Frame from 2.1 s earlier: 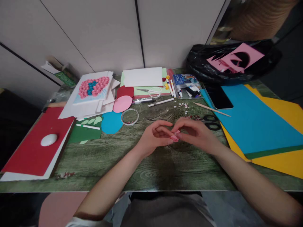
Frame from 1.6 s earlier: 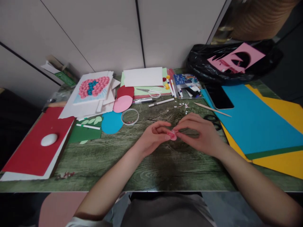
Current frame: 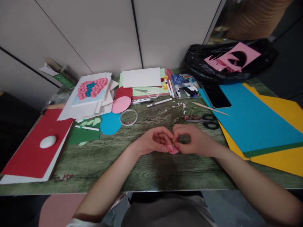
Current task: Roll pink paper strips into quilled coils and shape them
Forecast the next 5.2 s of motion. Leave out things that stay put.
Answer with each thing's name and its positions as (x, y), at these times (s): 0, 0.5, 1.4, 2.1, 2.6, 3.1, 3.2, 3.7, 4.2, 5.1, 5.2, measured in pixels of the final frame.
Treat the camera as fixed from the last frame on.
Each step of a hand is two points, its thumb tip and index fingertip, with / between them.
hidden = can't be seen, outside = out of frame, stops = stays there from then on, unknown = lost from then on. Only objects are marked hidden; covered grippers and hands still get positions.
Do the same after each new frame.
small folded pink paper piece: (173, 149) (175, 146) (168, 130) (170, 131) (167, 132) (169, 130) (170, 131) (169, 133) (170, 131) stops
left hand: (169, 152)/(171, 139) (171, 151)/(173, 137) (163, 135)/(169, 122) (170, 138)/(164, 122) (165, 135)/(168, 121) (167, 136)/(163, 118) (168, 137)/(164, 120) (164, 136)/(169, 123) (166, 137)/(163, 121) (166, 136)/(167, 128) (167, 136)/(167, 129)
right hand: (177, 145)/(178, 147) (185, 111)/(184, 113) (174, 134)/(169, 129) (175, 135)/(174, 133) (171, 134)/(172, 130) (174, 134)/(176, 132) (174, 134)/(175, 132) (171, 134)/(172, 130) (174, 135)/(176, 133) stops

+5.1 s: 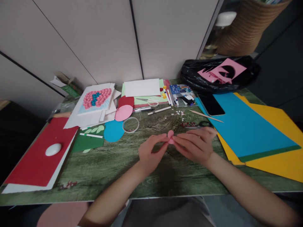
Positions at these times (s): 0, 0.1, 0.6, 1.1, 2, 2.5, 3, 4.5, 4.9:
small folded pink paper piece: (171, 137) (171, 137) (170, 134) (170, 133) (168, 135) (170, 138) (173, 141) (176, 143) (176, 144)
left hand: (167, 142)/(167, 136) (167, 142)/(168, 137) (168, 143)/(164, 129) (168, 144)/(170, 138) (165, 141)/(170, 137) (171, 144)/(174, 141) (171, 146)/(175, 145) (173, 149)/(176, 146) (174, 150)/(176, 146)

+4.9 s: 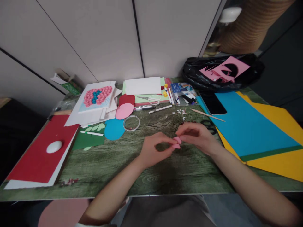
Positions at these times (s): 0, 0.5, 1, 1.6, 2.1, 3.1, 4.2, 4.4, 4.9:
left hand: (175, 148)/(177, 144) (175, 148)/(177, 145) (172, 143)/(177, 143) stops

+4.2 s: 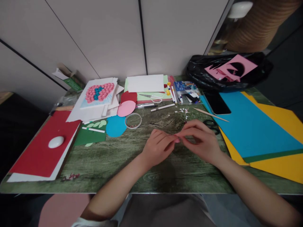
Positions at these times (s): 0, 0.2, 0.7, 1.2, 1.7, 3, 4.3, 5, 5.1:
right hand: (182, 137)/(178, 136) (182, 137)/(178, 136) (181, 137)/(178, 136) (180, 134)/(180, 132) (183, 136)/(178, 133) (182, 136)/(179, 132) (181, 137)/(176, 135) (188, 119)/(186, 115) (188, 115)/(186, 111)

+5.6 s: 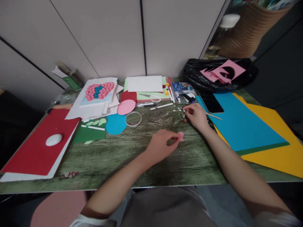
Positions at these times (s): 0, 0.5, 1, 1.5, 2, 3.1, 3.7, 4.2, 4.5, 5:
small folded pink paper piece: (181, 136) (178, 133) (179, 134) (178, 132) (178, 132) (174, 129) stops
left hand: (178, 141)/(183, 140) (177, 138)/(180, 136) (177, 138)/(180, 137) (176, 137)/(179, 135) (176, 137)/(179, 135) (172, 133)/(176, 130) (169, 133)/(170, 131) (170, 133)/(173, 131) (169, 132)/(173, 130) (173, 131)/(172, 129)
right hand: (187, 112)/(183, 109) (190, 110)/(188, 106) (190, 111)/(185, 108) (190, 114)/(182, 110) (190, 112)/(183, 109) (178, 133)/(180, 131) (178, 132)/(178, 130) stops

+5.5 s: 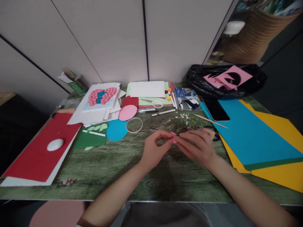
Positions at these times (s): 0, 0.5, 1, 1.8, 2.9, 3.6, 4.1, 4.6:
right hand: (178, 142)/(177, 139) (177, 142)/(175, 140) (177, 144)/(174, 141) (176, 144)/(173, 142) (177, 143)/(172, 142) (176, 145)/(172, 143) (176, 144)/(173, 142) (178, 141)/(176, 138)

